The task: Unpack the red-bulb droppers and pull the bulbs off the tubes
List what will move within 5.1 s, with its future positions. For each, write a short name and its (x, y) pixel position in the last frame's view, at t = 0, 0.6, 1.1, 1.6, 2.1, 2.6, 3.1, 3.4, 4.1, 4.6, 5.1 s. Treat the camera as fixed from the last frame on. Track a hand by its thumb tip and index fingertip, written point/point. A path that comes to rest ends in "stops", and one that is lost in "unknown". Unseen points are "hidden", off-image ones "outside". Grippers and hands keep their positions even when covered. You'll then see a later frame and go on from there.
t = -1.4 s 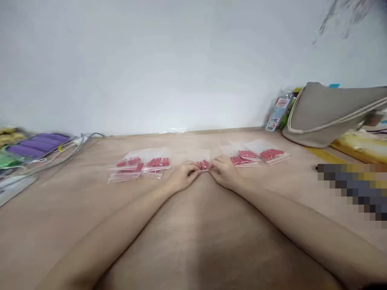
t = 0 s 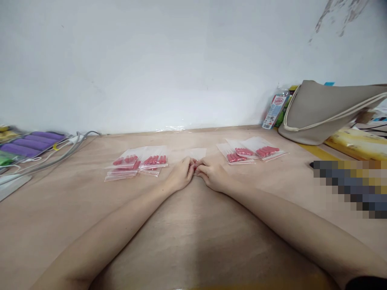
clear zip bag: (195, 159) (196, 167) (194, 170) (193, 170) (192, 170) (193, 170) (192, 168) (190, 166) (190, 163) (190, 162) (194, 167)
bunch of red-bulb droppers: hidden hidden hidden hidden hidden (201, 169) (210, 164) (214, 160) stops
left hand: (194, 166)/(195, 168) (193, 170)/(196, 164) (195, 178)/(197, 163) (191, 177)/(193, 165) (192, 176)/(194, 165) (192, 176)/(193, 166) (189, 173)/(190, 165) (188, 172)/(186, 164) (187, 170)/(183, 162) (187, 170)/(184, 162) (190, 172)/(190, 163)
right hand: (199, 172)/(197, 176) (210, 171)/(211, 174) (207, 170)/(204, 167) unknown

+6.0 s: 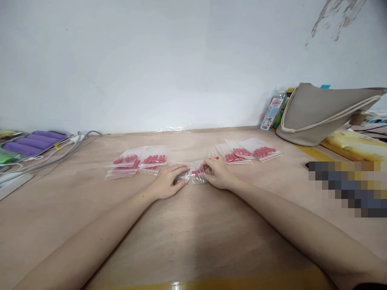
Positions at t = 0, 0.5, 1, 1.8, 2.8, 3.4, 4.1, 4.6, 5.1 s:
clear zip bag: (193, 173) (190, 167) (187, 167) (178, 163) (166, 162) stops
clear zip bag: (239, 149) (239, 149) (239, 149) (239, 149) (239, 146) (192, 160) (191, 163) stops
pair of red-bulb droppers: (199, 172) (218, 149) (218, 153) hidden hidden hidden hidden hidden hidden
stack of bagged droppers: (153, 160) (153, 160) (153, 160) (153, 160) (141, 159) stops
stack of bagged droppers: (125, 164) (125, 164) (125, 164) (125, 164) (115, 165) stops
left hand: (188, 180)/(191, 169) (186, 177)/(183, 168) (191, 177)/(196, 168) (189, 168)/(186, 161) (173, 162)/(172, 158) (167, 157)/(167, 163) (199, 180)/(202, 175) (200, 174)/(202, 178) (200, 176)/(200, 178)
right hand: (203, 173)/(202, 171) (222, 147)/(222, 145) (222, 156)/(217, 154) (209, 166)/(210, 162) (243, 147)/(242, 147) (204, 164)/(204, 165) (208, 173)/(208, 173) (209, 172)/(206, 173) (208, 172)/(204, 174)

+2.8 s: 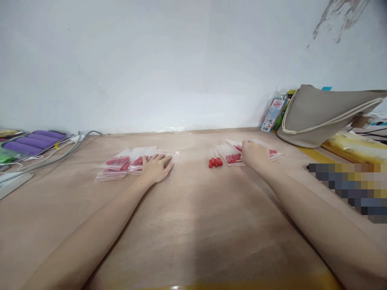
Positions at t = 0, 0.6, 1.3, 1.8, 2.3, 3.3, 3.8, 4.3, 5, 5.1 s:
clear zip bag: (239, 147) (193, 161) (192, 164) (191, 163) (191, 163) (191, 163) (191, 165) (202, 182) stops
left hand: (173, 163)/(172, 158) (168, 158)/(167, 163) (200, 181)/(203, 176) (201, 175)/(202, 179) (200, 177)/(201, 179) (201, 175)/(203, 177) (195, 169)/(197, 173) (197, 181)/(200, 173) (195, 192)/(199, 181) (195, 192)/(199, 180)
right hand: (244, 148)/(243, 148) (205, 165)/(205, 166) (209, 174)/(209, 174) (210, 173)/(207, 174) (209, 173)/(204, 176) (204, 174)/(202, 177) (200, 177)/(199, 180) (220, 179)/(219, 181) (209, 185)/(208, 178) (208, 183)/(206, 180)

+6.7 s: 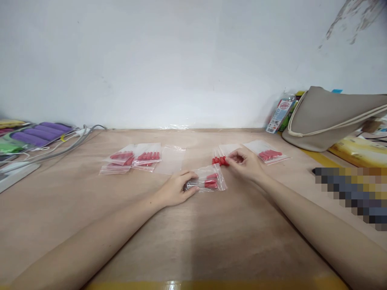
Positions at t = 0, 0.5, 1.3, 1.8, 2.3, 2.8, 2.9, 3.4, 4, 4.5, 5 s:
clear zip bag: (207, 180) (204, 179) (205, 177) (206, 175) (208, 178) (207, 178) (208, 178) (207, 179) (204, 180) (198, 186) (172, 157)
bunch of red-bulb droppers: (209, 183) (207, 182) (212, 174) (231, 155) (223, 154) (222, 156) (223, 154) (220, 157) hidden hidden hidden
left hand: (198, 188)/(200, 178) (197, 186)/(201, 177) (198, 186)/(200, 176) (198, 187)/(201, 176) (198, 190)/(201, 178) (198, 190)/(201, 178) (198, 190)/(201, 178) (199, 190)/(201, 178) (200, 187)/(197, 181) (191, 179)/(191, 178) (168, 157)/(168, 152)
right hand: (227, 160)/(227, 159) (215, 189)/(211, 179) (216, 178)/(212, 171) (237, 152)/(234, 148) (224, 156)/(217, 151) (220, 158)/(216, 155) (221, 157)/(217, 152) (220, 152)/(215, 149) (209, 168)/(209, 167) (206, 182)/(206, 182) (211, 170)/(212, 172)

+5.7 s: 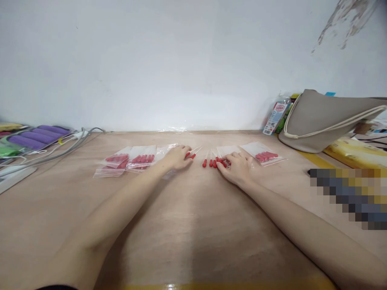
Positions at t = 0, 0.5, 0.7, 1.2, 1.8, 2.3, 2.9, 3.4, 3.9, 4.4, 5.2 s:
clear zip bag: (233, 153) (233, 153) (234, 156) (239, 152) (193, 180) (186, 194) stops
pair of red-bulb droppers: (192, 155) (205, 161) (207, 162) (204, 162) stops
left hand: (191, 160)/(191, 151) (208, 157)/(204, 154) (208, 160)/(204, 157) (199, 174)/(199, 161) (170, 158)/(173, 157) (199, 186)/(205, 175) (197, 185)/(204, 176) (199, 185)/(207, 178) (199, 181)/(208, 178) (196, 181)/(207, 180) (199, 177)/(204, 180)
right hand: (219, 162)/(221, 162) (214, 160)/(218, 162) (230, 157)/(229, 154) (243, 152)/(244, 153) (207, 167)/(210, 171) (210, 185)/(207, 183) (211, 191)/(203, 178) (213, 189)/(203, 173) (215, 195)/(202, 174) (211, 196)/(201, 178) (216, 187)/(207, 185)

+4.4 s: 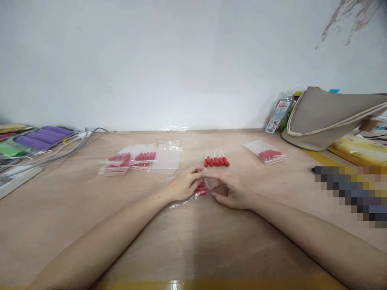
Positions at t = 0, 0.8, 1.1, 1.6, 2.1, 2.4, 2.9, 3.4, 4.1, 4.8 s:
clear zip bag: (193, 190) (192, 191) (193, 192) (193, 192) (192, 193) (191, 188) (198, 185) stops
bunch of red-bulb droppers: hidden hidden hidden hidden hidden hidden hidden (204, 180) (215, 176) (241, 150)
left hand: (200, 179)/(211, 178) (203, 175)/(207, 179) (204, 177)/(207, 180) (205, 177)/(207, 181) (203, 178)/(202, 182) (199, 172)/(202, 174) (193, 194)/(196, 174) (195, 190)/(197, 174) stops
right hand: (216, 194)/(205, 176) (220, 185)/(211, 183) (213, 183)/(213, 186) (213, 182)/(213, 185) (212, 183)/(212, 187) (213, 188)/(214, 189) (208, 181)/(207, 182) (205, 185)/(203, 181) (216, 172)/(214, 175) (240, 151)/(240, 149)

